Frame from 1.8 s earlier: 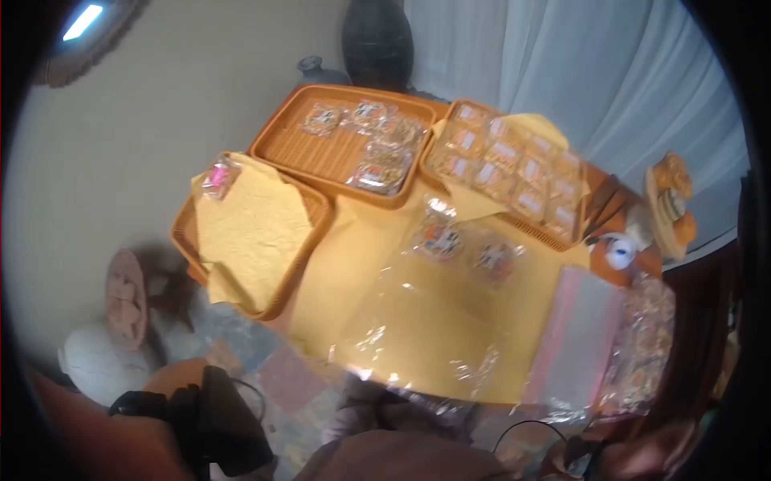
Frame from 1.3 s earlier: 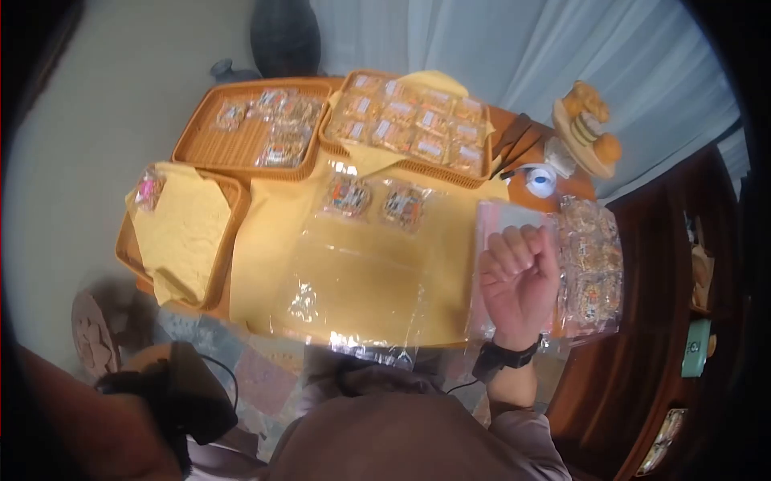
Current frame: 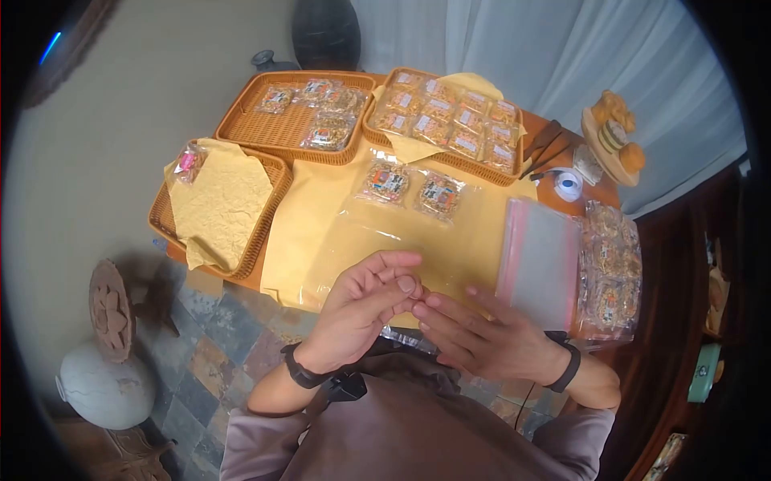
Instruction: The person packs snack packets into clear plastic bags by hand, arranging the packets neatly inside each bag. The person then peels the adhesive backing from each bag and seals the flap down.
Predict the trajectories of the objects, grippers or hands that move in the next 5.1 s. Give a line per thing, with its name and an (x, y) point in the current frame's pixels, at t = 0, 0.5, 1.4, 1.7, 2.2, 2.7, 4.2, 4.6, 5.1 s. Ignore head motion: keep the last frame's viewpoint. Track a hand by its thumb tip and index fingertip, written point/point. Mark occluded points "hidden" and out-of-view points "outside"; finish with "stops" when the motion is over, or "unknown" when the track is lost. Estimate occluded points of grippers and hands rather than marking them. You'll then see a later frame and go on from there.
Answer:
left hand: (407, 283)/(420, 256) (424, 309)/(420, 263) (425, 314)/(425, 296) (426, 302)/(435, 297) (424, 305)/(436, 293) (429, 303)/(435, 291) (412, 296)/(425, 292) (422, 302)/(425, 291) (415, 307)/(425, 291)
right hand: (444, 353)/(425, 316) (449, 352)/(427, 322) (462, 346)/(431, 325) (459, 345)/(435, 329) (458, 346)/(440, 331) (451, 354)/(435, 330) unknown

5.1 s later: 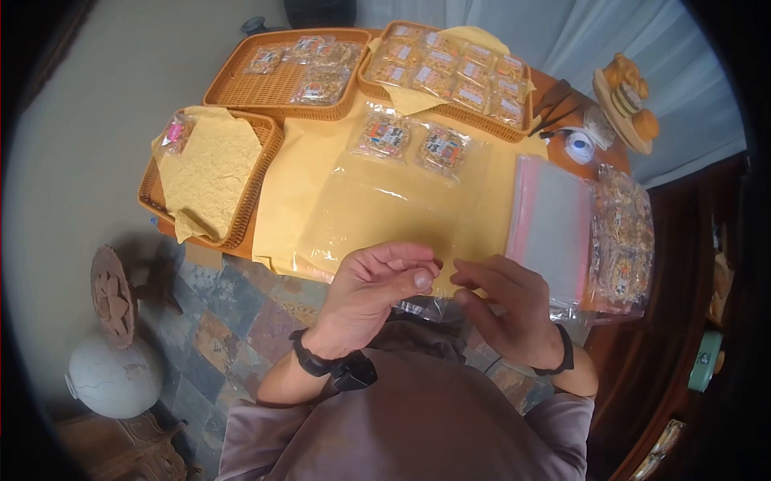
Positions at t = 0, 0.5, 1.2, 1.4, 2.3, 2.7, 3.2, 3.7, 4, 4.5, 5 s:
left hand: (419, 272)/(430, 253) (423, 274)/(393, 279) (424, 280)/(386, 287) (423, 283)/(388, 290) (427, 318)/(424, 320) (410, 324)/(429, 307) (423, 325)/(439, 301) (410, 319)/(439, 286) (393, 314)/(429, 291) (380, 303)/(405, 267) (378, 326)/(387, 285)
right hand: (462, 300)/(458, 268) (443, 283)/(437, 270) (443, 282)/(439, 275) (441, 283)/(438, 280) (491, 267)/(481, 283) (477, 274)/(466, 287) (463, 273)/(466, 290) (458, 360)/(428, 343) outside (437, 453)/(387, 417) (467, 444)/(450, 434)

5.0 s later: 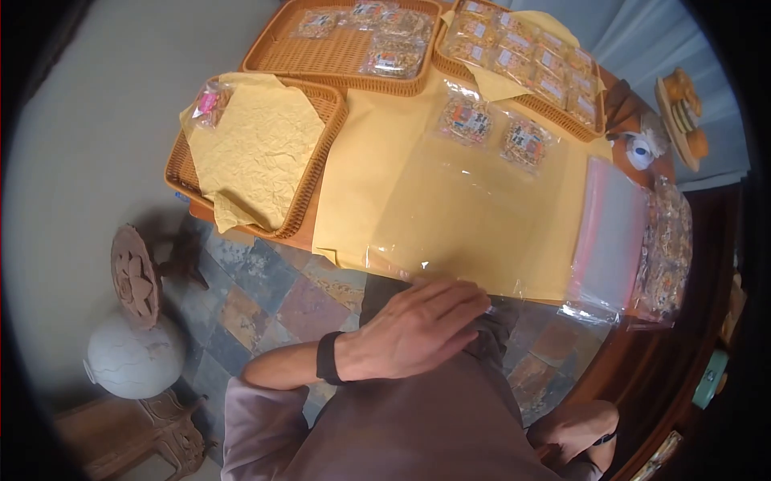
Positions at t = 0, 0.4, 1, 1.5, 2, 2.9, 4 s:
left hand: (468, 335)/(485, 295) (479, 337)/(496, 312) (472, 403)/(493, 406) (435, 379)/(443, 380) outside outside (542, 290)/(526, 296)
right hand: (525, 443)/(510, 433) (533, 447)/(543, 427) (504, 345)/(498, 340) (525, 263)/(522, 267) (535, 233)/(535, 237) (517, 235)/(519, 241) (517, 240)/(519, 242)

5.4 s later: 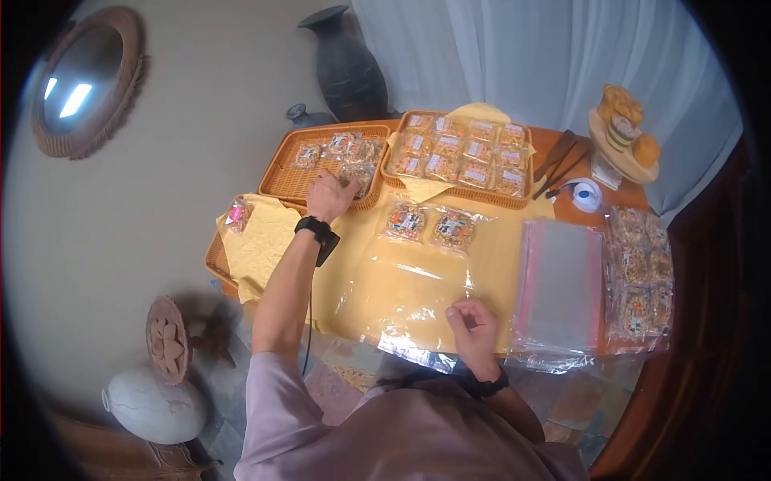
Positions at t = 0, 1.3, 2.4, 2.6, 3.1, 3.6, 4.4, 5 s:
round nut snack packet: (354, 179) (349, 358) (356, 342) (359, 334) (380, 313) (385, 291) (392, 254) (388, 249)
left hand: (357, 184)/(330, 181) (338, 356)/(337, 342) (344, 336)/(333, 332) (345, 332)/(334, 329) (366, 324)/(355, 315) unknown
right hand: (448, 310)/(451, 311) (445, 465)/(473, 449) (408, 444)/(449, 431) (409, 442)/(443, 424) (444, 461)/(471, 443) unknown

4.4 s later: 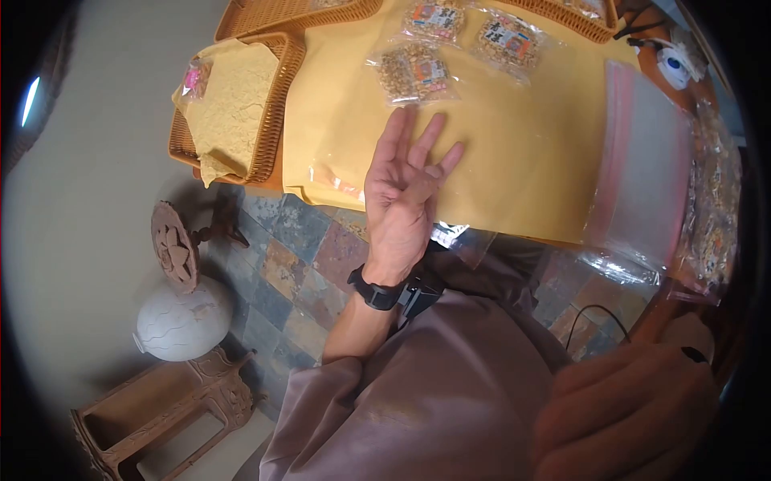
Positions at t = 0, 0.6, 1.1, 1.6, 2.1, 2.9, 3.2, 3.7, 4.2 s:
round nut snack packet: hidden hidden hidden outside outside outside outside (335, 248) (427, 169)
left hand: (441, 169)/(409, 108) (421, 137)/(390, 85) (416, 144)/(372, 97) (337, 184)/(337, 154) outside outside outside (320, 253)/(325, 232) (406, 196)/(399, 156)

